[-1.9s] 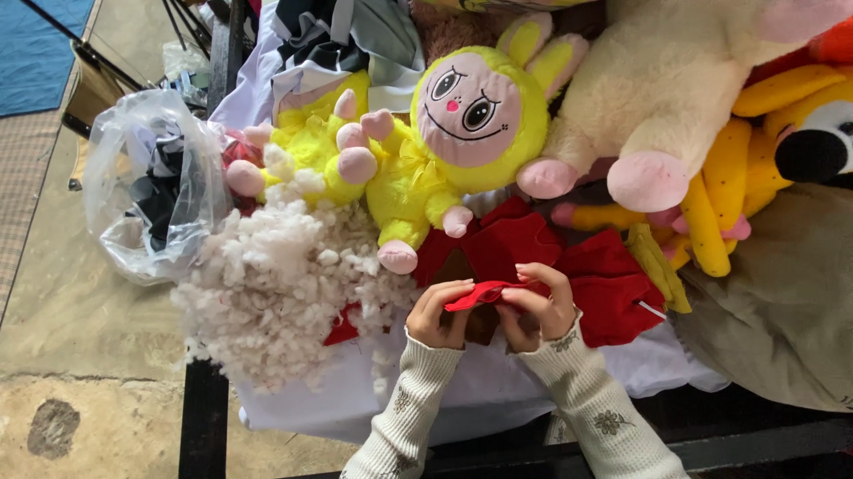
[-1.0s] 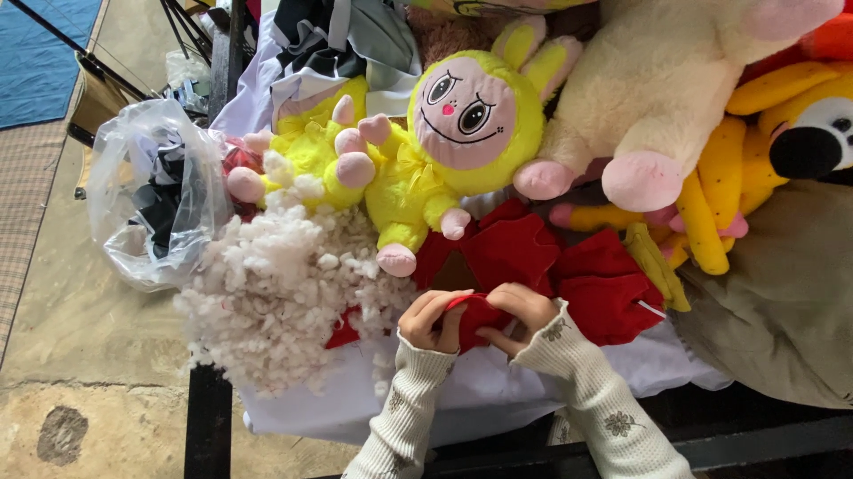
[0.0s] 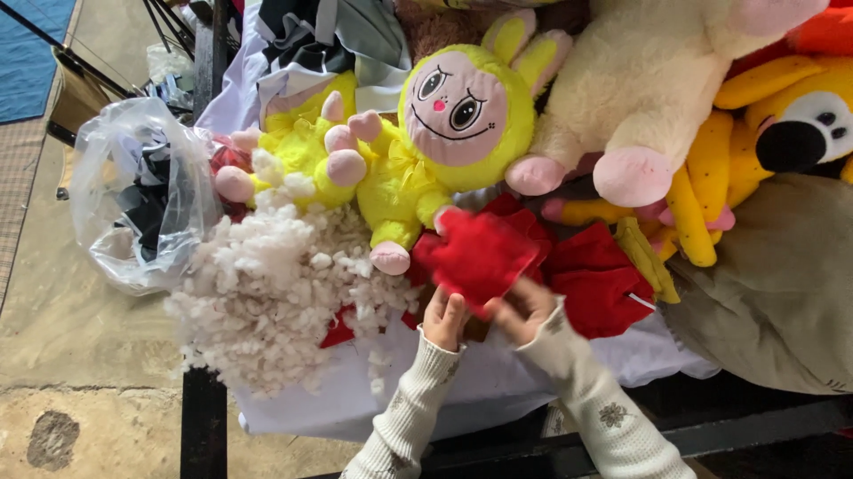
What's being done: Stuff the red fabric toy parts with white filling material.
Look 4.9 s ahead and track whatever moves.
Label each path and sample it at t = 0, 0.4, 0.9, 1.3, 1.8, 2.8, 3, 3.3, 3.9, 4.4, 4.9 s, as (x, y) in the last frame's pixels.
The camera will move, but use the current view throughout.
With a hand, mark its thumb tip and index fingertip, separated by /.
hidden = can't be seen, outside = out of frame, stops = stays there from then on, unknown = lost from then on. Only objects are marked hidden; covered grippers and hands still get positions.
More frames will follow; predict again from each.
red fabric toy part: (480, 258) (446, 283) (412, 274) (473, 289) (457, 279) (459, 278) (450, 268) (460, 274) (480, 258) (473, 263) (470, 264)
small wisp of white stuffing: hidden hidden hidden hidden (540, 253) (554, 262) (525, 279) hidden hidden hidden hidden
left hand: (463, 293)/(457, 276) (454, 283)/(443, 279) (392, 279)/(411, 267) (470, 295)/(471, 275) (445, 277)/(452, 264) (436, 269)/(463, 268) (431, 274)/(474, 264) (448, 280)/(479, 271) (498, 305)/(478, 291) (497, 303)/(483, 293) (483, 300)/(486, 297)
right hand: (475, 299)/(468, 281) (461, 327)/(459, 316) (489, 333)/(481, 311) (497, 293)/(494, 283) (566, 254)/(556, 247) (563, 252)/(573, 245) (538, 269)/(530, 265) (509, 286)/(503, 277) (500, 290)/(506, 286) (491, 299)/(493, 291) (492, 301)/(491, 297)

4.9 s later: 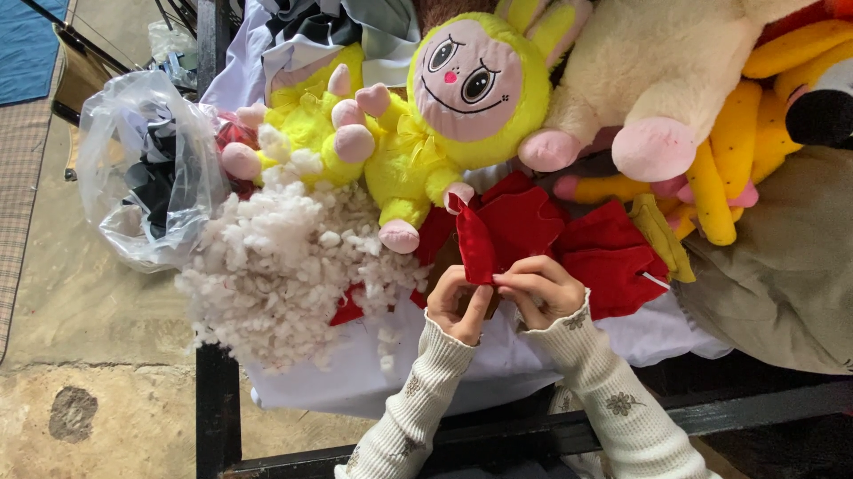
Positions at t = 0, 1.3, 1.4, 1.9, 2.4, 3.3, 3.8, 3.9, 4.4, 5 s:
red fabric toy part: (475, 245) (480, 240) (481, 240) (473, 254) (492, 272) (457, 264) (448, 264) stops
left hand: (488, 282)/(490, 279) (495, 285)/(497, 282) (488, 281)/(493, 279) (498, 297)/(496, 296) (524, 310)/(524, 317) (471, 277)/(459, 264) (456, 272)/(446, 256) (456, 272)/(447, 257) (475, 274)/(466, 260) (483, 278)/(477, 260)
right hand: (496, 282)/(495, 279) (498, 283)/(500, 282) (498, 290)/(494, 286) (502, 279)/(505, 266) (505, 287)/(507, 255) (513, 267)/(532, 271) (500, 292)/(494, 276) (502, 296)/(493, 279) (474, 316)/(464, 279) (469, 316)/(467, 270)

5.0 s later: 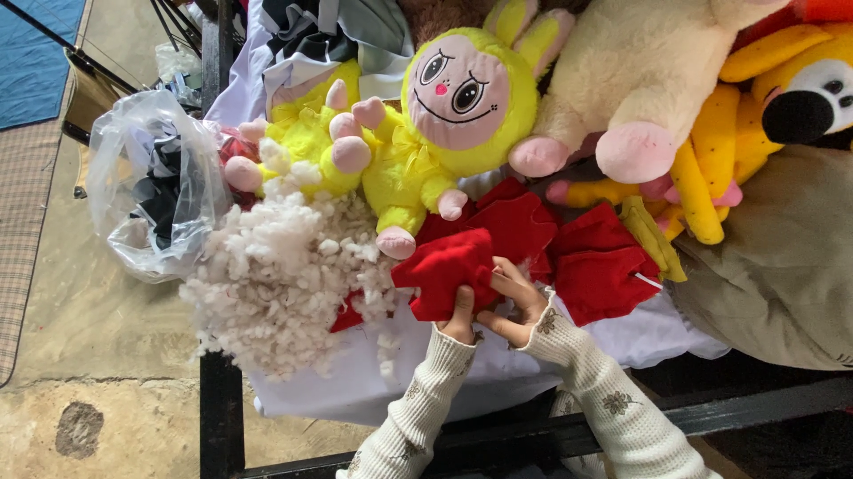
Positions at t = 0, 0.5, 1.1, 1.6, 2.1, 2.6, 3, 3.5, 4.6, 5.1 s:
red fabric toy part: (448, 274) (502, 232) (482, 283) (487, 285) (487, 287) (486, 291) (484, 271) (449, 259) (477, 283) (495, 258)
left hand: (480, 282)/(474, 264) (461, 292)/(452, 248) (489, 282)/(473, 267) (487, 280)/(482, 272) (486, 273)/(480, 267) (492, 274)/(480, 273) (493, 283)/(476, 272) (444, 266)/(440, 265) (485, 315)/(467, 293) (506, 300)/(485, 278)
right hand: (466, 318)/(463, 274) (522, 260)/(519, 255) (504, 290)/(493, 294) (498, 292)/(496, 283) (492, 274)/(492, 265) (487, 275)/(485, 265) (495, 271)/(496, 273) (529, 281)/(518, 278) (508, 289)/(497, 290) (501, 278)/(497, 283)

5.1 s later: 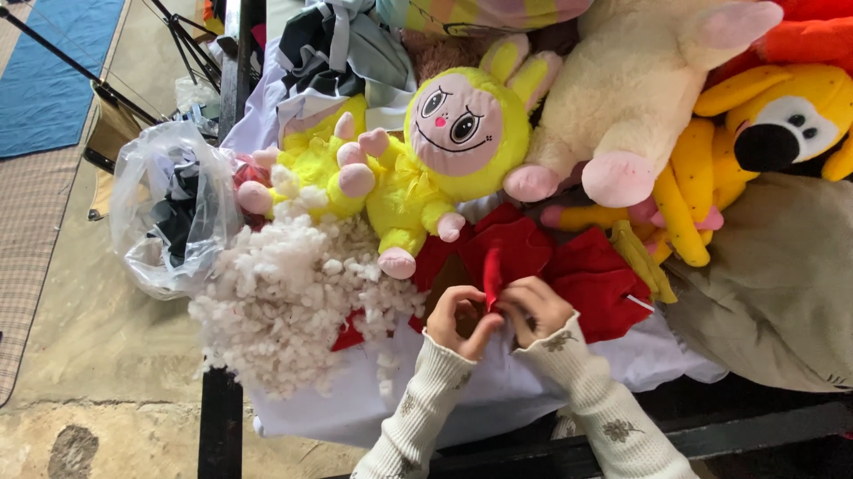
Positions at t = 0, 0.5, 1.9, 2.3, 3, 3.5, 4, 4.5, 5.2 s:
red fabric toy part: (492, 277) (487, 279) (477, 279) (479, 309) (487, 305) (477, 297) (480, 302) (468, 295) (477, 285)
left hand: (503, 317)/(482, 296) (482, 299)/(479, 292) (493, 314)/(494, 311) (500, 326)/(498, 323) (467, 324)/(477, 298) (460, 303)/(460, 295) (492, 319)/(478, 298) (476, 295)/(465, 286) (489, 304)/(471, 282)
right hand: (497, 295)/(494, 301) (518, 302)/(502, 283) (499, 305)/(510, 307) (506, 314)/(521, 302) (510, 302)/(509, 295) (504, 301)/(514, 278) (494, 307)/(499, 278) (494, 310)/(494, 278) (503, 298)/(500, 285)

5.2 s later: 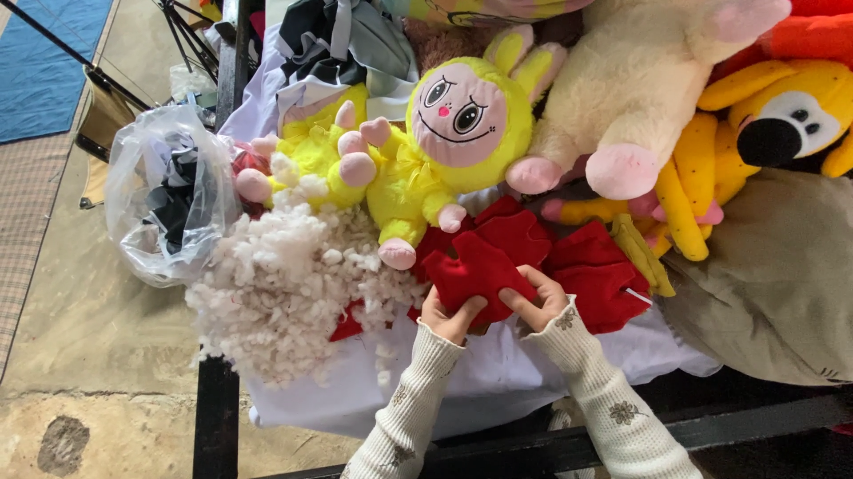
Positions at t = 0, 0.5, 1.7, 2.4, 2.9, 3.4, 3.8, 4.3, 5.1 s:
red fabric toy part: (476, 278) (485, 269) (489, 310) (497, 295) (488, 304) (486, 304) (489, 315) (480, 309) (498, 289)
left hand: (489, 297)/(470, 275) (486, 297)/(475, 285) (471, 310)/(474, 323) (493, 297)/(485, 299) (480, 294)/(478, 299) (478, 294)/(471, 294) (475, 294)/(478, 303) (456, 287)/(448, 271) (487, 305)/(472, 303)
right hand: (502, 291)/(499, 278) (488, 296)/(494, 295) (487, 332)/(499, 318) (488, 292)/(495, 291) (480, 299)/(493, 289) (487, 301)/(486, 300) (486, 294)/(483, 300) (496, 295)/(485, 280) (497, 311)/(503, 300)

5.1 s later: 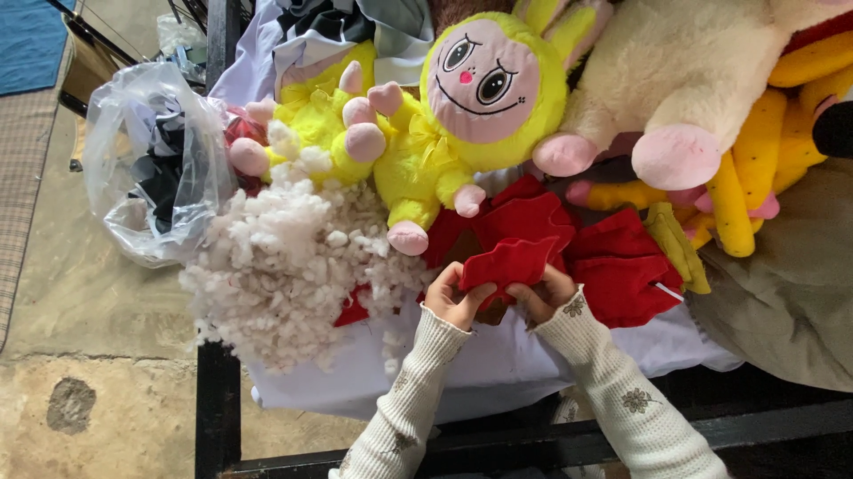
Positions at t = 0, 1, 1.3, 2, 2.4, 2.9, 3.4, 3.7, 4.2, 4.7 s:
red fabric toy part: (507, 265) (499, 298) (488, 282) (496, 279) (470, 296) (468, 288) (467, 296) stops
left hand: (495, 282)/(478, 280) (502, 280)/(493, 273) (492, 270)/(482, 257) (356, 289)/(333, 261) (314, 281)/(307, 279) (263, 283)/(235, 263) (248, 231)/(213, 205) (241, 205)/(230, 204) (180, 220)/(170, 172) (201, 210)/(184, 199)
right hand: (504, 287)/(511, 276) (506, 273)/(505, 280) (497, 263)/(495, 258) (525, 257)/(522, 247) (499, 285)/(511, 248) (503, 287)/(515, 254) (498, 289)/(513, 254) (497, 292)/(508, 258) (498, 292)/(503, 260) (497, 291)/(499, 263)

